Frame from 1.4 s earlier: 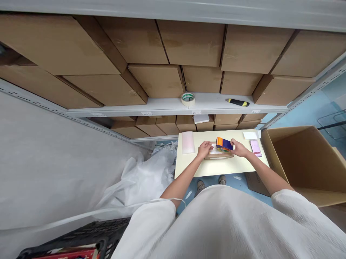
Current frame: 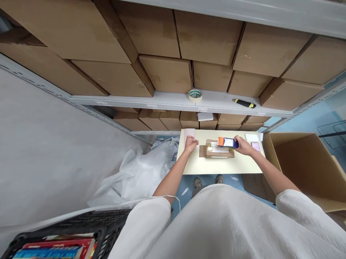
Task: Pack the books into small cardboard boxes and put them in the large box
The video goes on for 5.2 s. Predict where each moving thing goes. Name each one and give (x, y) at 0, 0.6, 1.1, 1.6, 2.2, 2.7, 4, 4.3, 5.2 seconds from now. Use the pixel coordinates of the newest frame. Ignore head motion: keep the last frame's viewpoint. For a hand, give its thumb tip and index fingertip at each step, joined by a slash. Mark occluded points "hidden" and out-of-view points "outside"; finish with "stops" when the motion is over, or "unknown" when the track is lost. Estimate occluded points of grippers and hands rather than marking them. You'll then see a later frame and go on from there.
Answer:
orange and blue tape dispenser: (228, 142) (226, 143) (223, 143) (223, 143) (231, 144) (252, 147) (240, 147) (246, 149) (245, 148)
left hand: (198, 142)/(192, 138) (202, 146)/(197, 142) (205, 147)/(201, 144) (207, 147)/(206, 141) (216, 153)/(214, 139) (216, 152)/(214, 140) (216, 157)/(215, 141) (216, 157)/(216, 141) (218, 154)/(215, 141)
right hand: (235, 148)/(235, 143) (236, 147)/(235, 142) (235, 146)/(233, 143) (233, 147)/(230, 141) (238, 148)/(236, 145) (258, 152)/(254, 148) (241, 150)/(237, 147) (243, 154)/(244, 152) (240, 151)/(242, 149)

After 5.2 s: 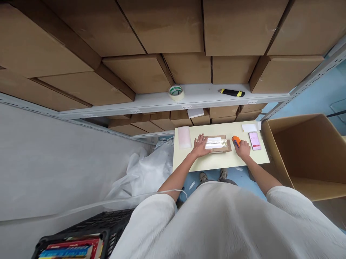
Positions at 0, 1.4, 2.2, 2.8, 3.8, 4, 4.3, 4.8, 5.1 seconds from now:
small cardboard box with white label: (216, 144) (211, 143) (212, 138) (212, 140) stops
left hand: (212, 150)/(208, 136) (201, 148)/(200, 141) (201, 144)/(202, 143) (200, 144)/(202, 141) (203, 152)/(204, 140) (203, 152)/(204, 140) (204, 146)/(202, 138) (180, 140)/(176, 139) (181, 139)/(176, 139)
right hand: (236, 144)/(238, 142) (223, 144)/(224, 143) (222, 143)/(224, 140) (224, 141)/(223, 138) (221, 148)/(219, 132) stops

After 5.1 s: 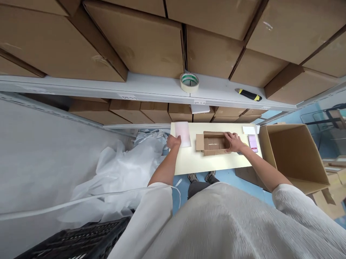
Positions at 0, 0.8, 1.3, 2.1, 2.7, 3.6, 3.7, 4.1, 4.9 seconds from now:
orange and blue tape dispenser: (261, 155) (261, 155) (261, 155) (261, 155) (261, 155) (261, 155) (261, 155) (261, 155) (254, 149)
pink book in foam wrap: (183, 134) (202, 134) (218, 134) (217, 144) (217, 144) hidden hidden hidden hidden
right hand: (225, 151)/(223, 132) (225, 151)/(222, 133) (224, 151)/(226, 130) (226, 148)/(228, 132) (233, 140)/(232, 136) (233, 138)/(229, 138) (231, 139)/(229, 138) (229, 143)/(228, 138) (236, 149)/(237, 148)

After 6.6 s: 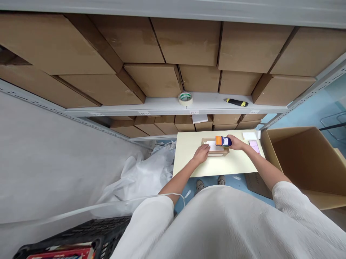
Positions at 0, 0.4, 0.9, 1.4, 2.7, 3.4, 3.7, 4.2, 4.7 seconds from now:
orange and blue tape dispenser: (223, 141) (226, 141) (227, 141) (225, 141) (220, 141) (220, 140) (218, 141) (213, 141) (213, 141)
left hand: (207, 152)/(211, 148) (207, 152)/(211, 148) (210, 143)/(213, 141) (216, 141)/(215, 139) (210, 142)/(202, 138) (198, 143)/(191, 140) (198, 145)/(191, 143) (197, 145)/(191, 143) (203, 147)/(197, 145)

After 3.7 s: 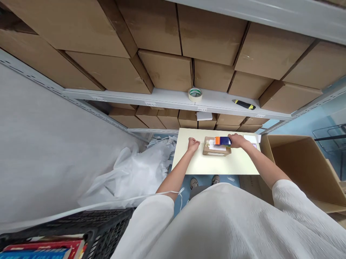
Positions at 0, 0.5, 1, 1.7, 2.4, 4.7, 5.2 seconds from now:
orange and blue tape dispenser: (223, 141) (219, 141) (219, 140) (219, 141) (240, 144) (238, 147) (239, 149)
left hand: (200, 143)/(194, 140) (199, 143)/(193, 141) (205, 145)/(199, 143) (209, 149)/(210, 138) (207, 149)/(209, 137) (209, 152)/(210, 140) (209, 152)/(210, 141)
right hand: (230, 147)/(229, 141) (227, 146)/(224, 140) (227, 146)/(224, 140) (229, 147)/(225, 141) (249, 150)/(245, 145) (240, 148)/(242, 149) (240, 154)/(241, 151)

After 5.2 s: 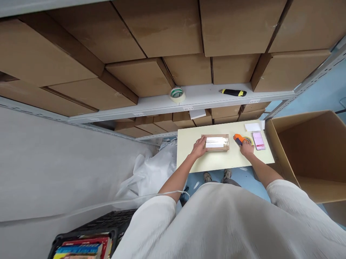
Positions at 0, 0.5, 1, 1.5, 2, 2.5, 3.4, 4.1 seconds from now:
orange and blue tape dispenser: (241, 140) (238, 130) (203, 94) stops
left hand: (207, 149)/(207, 137) (207, 149)/(207, 137) (207, 149)/(207, 138) (208, 150)/(211, 140) (211, 151)/(212, 142) (232, 143)/(234, 136) (252, 135)/(252, 130) (253, 125)/(252, 121)
right hand: (241, 145)/(243, 142) (239, 139)/(240, 132) (206, 98)/(207, 92) (216, 140)/(215, 135) (217, 151)/(217, 143) (245, 138)/(243, 135) (256, 129)/(255, 126) (257, 122)/(259, 122)

